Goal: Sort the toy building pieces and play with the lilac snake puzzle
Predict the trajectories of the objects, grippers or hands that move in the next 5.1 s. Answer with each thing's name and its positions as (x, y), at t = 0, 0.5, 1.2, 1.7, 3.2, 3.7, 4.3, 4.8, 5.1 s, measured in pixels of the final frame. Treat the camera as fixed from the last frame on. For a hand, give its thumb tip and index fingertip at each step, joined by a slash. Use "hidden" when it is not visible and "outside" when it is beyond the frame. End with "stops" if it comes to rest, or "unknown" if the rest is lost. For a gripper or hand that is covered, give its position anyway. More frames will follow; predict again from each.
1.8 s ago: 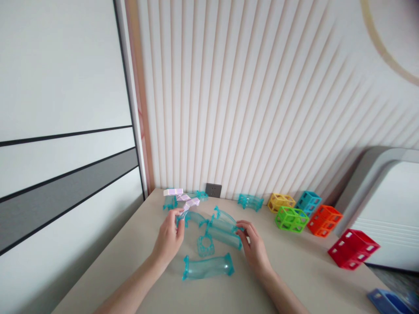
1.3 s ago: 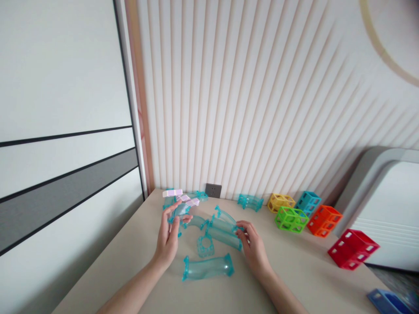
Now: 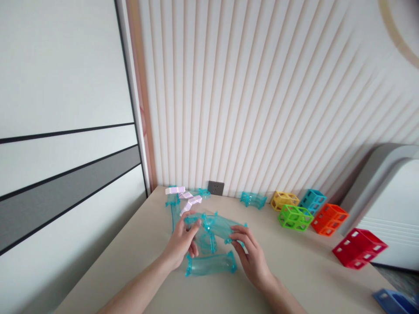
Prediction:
curved teal half-tube: (221, 225) (226, 216) (229, 215) (220, 222) (217, 240) (217, 230) (217, 227) stops
curved teal half-tube: (198, 221) (204, 222) (207, 214) (213, 222) (211, 234) (212, 231) (214, 230) stops
left hand: (201, 218)/(195, 215) (203, 222)/(199, 220) (197, 216)/(200, 221) (212, 234)/(216, 228) (208, 243)/(208, 218) (206, 234)/(203, 215) (209, 236)/(204, 216) (208, 236)/(203, 214) (205, 231)/(201, 214)
right hand: (235, 241)/(230, 239) (240, 234)/(236, 232) (240, 233)/(237, 229) (222, 244)/(222, 241) (219, 264)/(215, 258) (221, 247)/(216, 244) (224, 245)/(219, 234) (225, 242)/(227, 227) (226, 241)/(227, 226)

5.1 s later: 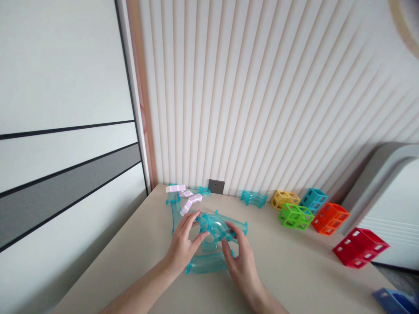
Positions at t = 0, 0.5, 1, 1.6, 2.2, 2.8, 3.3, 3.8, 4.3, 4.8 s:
curved teal half-tube: (217, 224) (217, 223) (216, 224) (215, 223) (215, 221) (250, 200) (254, 208) stops
curved teal half-tube: (215, 227) (215, 226) (214, 227) (213, 226) (214, 224) (250, 202) (253, 210) stops
left hand: (205, 230)/(201, 212) (207, 232)/(202, 212) (207, 232)/(203, 214) (204, 230)/(202, 214) (204, 229)/(199, 214) (243, 208)/(238, 197) (247, 208)/(244, 203) (244, 209)/(240, 205) (245, 210)/(241, 206) (228, 203)/(230, 200)
right hand: (226, 239)/(227, 225) (224, 239)/(226, 225) (223, 241)/(222, 228) (221, 241)/(223, 226) (221, 235)/(225, 226) (259, 212)/(263, 207) (262, 216)/(262, 213) (261, 215)/(264, 212) (262, 216)/(263, 213) (265, 218)/(269, 210)

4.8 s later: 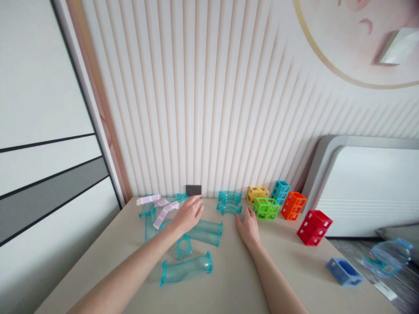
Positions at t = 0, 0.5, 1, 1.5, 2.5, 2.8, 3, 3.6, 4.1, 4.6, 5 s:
curved teal tube piece: (172, 224) (172, 224) (175, 223) (200, 210) (230, 203) stops
left hand: (201, 206)/(204, 203) (164, 229)/(170, 222) (168, 232)/(172, 220) (188, 219)/(191, 207) (223, 209)/(222, 201) (222, 208)/(222, 199) (222, 209)/(222, 199) (222, 214)/(217, 191) (221, 213)/(217, 192) (182, 214)/(185, 219) (176, 245)/(184, 242)
right hand: (239, 214)/(243, 206) (183, 224)/(183, 218) (183, 224)/(180, 217) (208, 217)/(209, 209) (238, 206)/(241, 198) (237, 207)/(242, 198) (237, 208)/(241, 198) (235, 212)/(244, 199) (238, 214)/(245, 201) (232, 223)/(229, 214) (212, 237)/(209, 228)

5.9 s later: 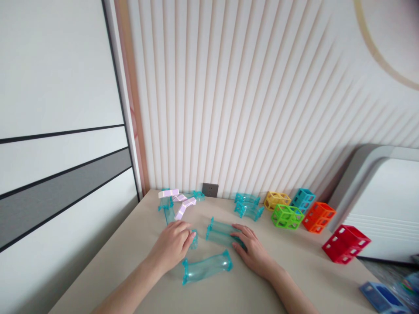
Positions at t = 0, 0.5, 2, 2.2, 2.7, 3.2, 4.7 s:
wavy teal tube: (208, 268) (215, 270) (221, 257) stops
straight teal half-tube: (225, 229) (225, 229) (220, 232) (214, 233) (211, 233) (216, 239) (218, 233)
straight teal half-tube: (221, 238) (222, 238) (221, 247) (213, 253) (209, 266) (217, 245) (218, 238)
left hand: (194, 233)/(193, 239) (204, 302)/(205, 282) (200, 242)/(197, 218) (197, 232)/(199, 222) (196, 228)/(195, 221) (198, 238)/(203, 231) (201, 241)/(201, 225)
right hand: (234, 243)/(230, 237) (234, 247)/(232, 238) (232, 254)/(227, 240) (225, 261)/(221, 246) (231, 269)/(224, 251) (235, 251)/(230, 236) (240, 244)/(238, 220)

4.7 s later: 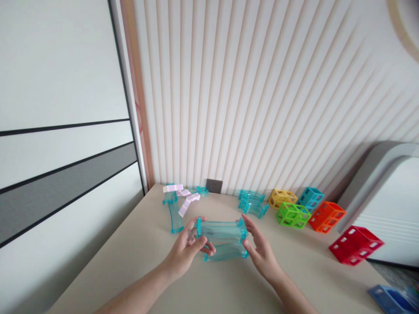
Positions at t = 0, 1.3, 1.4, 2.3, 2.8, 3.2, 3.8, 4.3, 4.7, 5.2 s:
straight teal half-tube: (221, 229) (223, 222) (223, 222) (249, 218) (259, 219) (257, 221) stops
straight teal half-tube: (221, 234) (223, 227) (223, 227) (249, 223) (258, 223) (256, 224) stops
left hand: (205, 235)/(205, 220) (201, 227)/(200, 228) (202, 228)/(200, 229) (231, 220)/(227, 223) (242, 222)/(238, 220) (241, 222)/(238, 222) (240, 224)/(238, 224) (241, 225)/(238, 224) (240, 223)/(238, 222) (185, 218)/(188, 218)
right hand: (245, 241)/(243, 217) (243, 234)/(239, 223) (243, 235)/(239, 223) (267, 231)/(258, 220) (273, 230)/(269, 223) (273, 232)/(270, 223) (272, 231)/(269, 220) (272, 232)/(269, 222) (272, 233)/(268, 223) (274, 236)/(270, 225)

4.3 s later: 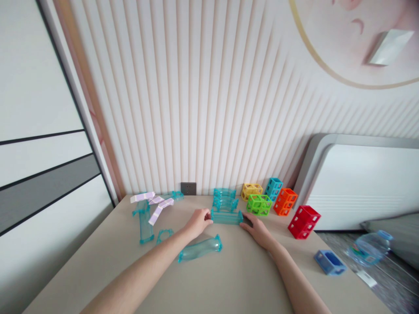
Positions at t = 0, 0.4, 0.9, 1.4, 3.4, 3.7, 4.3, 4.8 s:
straight teal half-tube: (145, 226) (145, 226) (145, 219) (149, 221) (107, 200) (189, 220) (226, 215) (227, 208)
left hand: (214, 221)/(211, 222) (212, 220)/(210, 220) (152, 225)/(156, 224) (146, 234)/(152, 220) (100, 217)/(100, 216) (164, 226)/(166, 225) (205, 220)/(215, 212) (213, 214)/(215, 198)
right hand: (240, 223)/(238, 214) (240, 224)/(238, 215) (242, 227)/(241, 217) (243, 227)/(241, 220) (245, 224)/(243, 220) (242, 222)/(238, 214) (239, 218)/(236, 208) (240, 214)/(240, 203)

